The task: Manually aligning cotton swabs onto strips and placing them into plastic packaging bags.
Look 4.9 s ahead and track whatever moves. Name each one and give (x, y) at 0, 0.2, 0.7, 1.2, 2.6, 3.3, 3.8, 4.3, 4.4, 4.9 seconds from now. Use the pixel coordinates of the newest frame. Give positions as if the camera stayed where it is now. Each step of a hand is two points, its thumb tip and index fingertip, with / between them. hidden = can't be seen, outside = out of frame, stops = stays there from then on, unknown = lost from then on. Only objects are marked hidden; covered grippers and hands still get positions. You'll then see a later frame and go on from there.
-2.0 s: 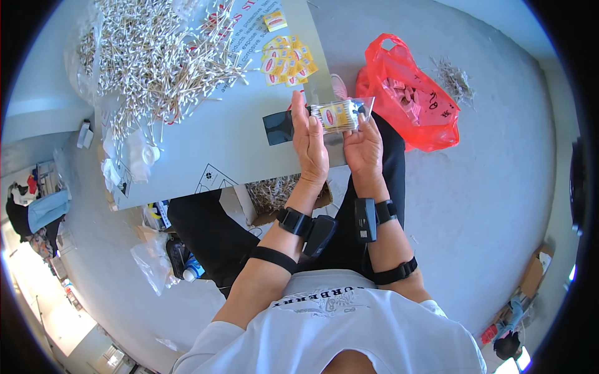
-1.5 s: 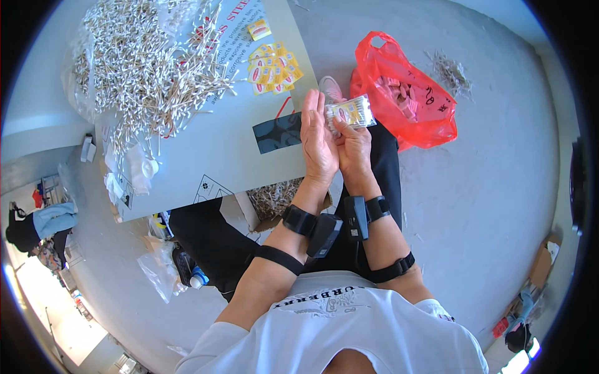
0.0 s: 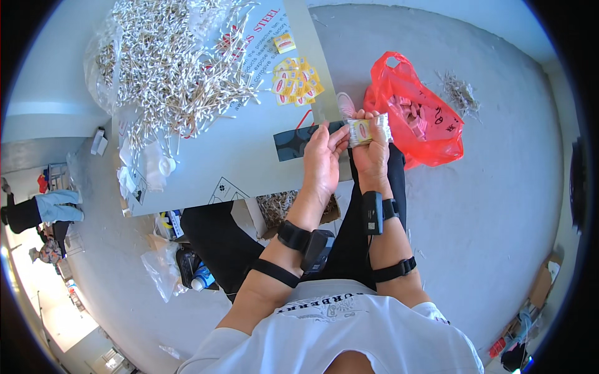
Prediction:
clear plastic packet of cotton swabs with yellow label: (369, 130) (370, 128) (371, 151) (312, 171) (299, 169) (299, 166) stops
left hand: (319, 125)/(326, 121) (328, 130)/(328, 121) (354, 157)/(365, 137) (299, 182)/(298, 179) (291, 165)/(286, 164) (293, 166)/(291, 166) (300, 163)/(296, 161) stops
right hand: (376, 119)/(371, 111) (370, 117)/(373, 109) (374, 125)/(365, 124) (305, 150)/(299, 154) (306, 161)/(309, 161) (309, 164)/(309, 162) (307, 162)/(309, 161) (311, 163)/(313, 162) (312, 160)/(313, 157) (306, 159)/(309, 157)

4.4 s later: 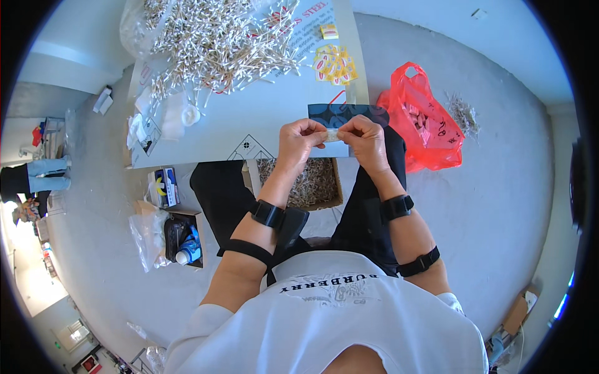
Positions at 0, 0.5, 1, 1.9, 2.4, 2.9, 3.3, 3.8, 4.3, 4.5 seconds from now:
clear plastic packet of cotton swabs with yellow label: (332, 136) (331, 133) (330, 134) (338, 146) (330, 150) (329, 156) (336, 151) (330, 153) (326, 146) (321, 140)
left hand: (326, 134)/(325, 132) (325, 134)/(325, 131) (303, 131)/(300, 126) (342, 183)/(341, 177) (340, 163)/(329, 141) (340, 163)/(328, 151) (321, 163)/(328, 139) (331, 164)/(327, 142) (330, 150)/(322, 136) (325, 140)/(321, 135)
right hand: (338, 134)/(339, 132) (334, 132)/(338, 129) (342, 131)/(346, 128) (342, 139)/(332, 138) (332, 163)/(333, 141) (337, 165)/(336, 148) (340, 139)/(340, 128) (338, 165)/(335, 139) (332, 154)/(329, 138) (326, 142)/(323, 134)

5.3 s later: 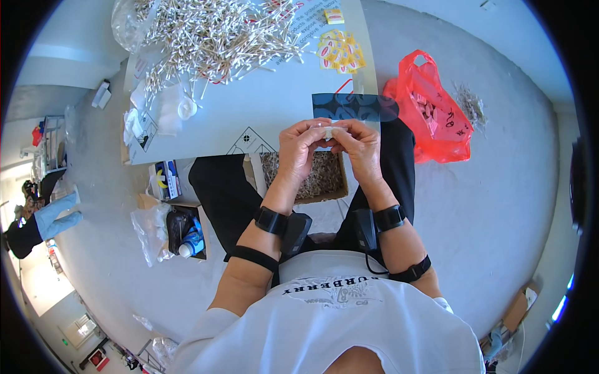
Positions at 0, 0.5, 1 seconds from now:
left hand: (323, 128)/(328, 124) (334, 141)/(332, 127) (328, 139)/(331, 126)

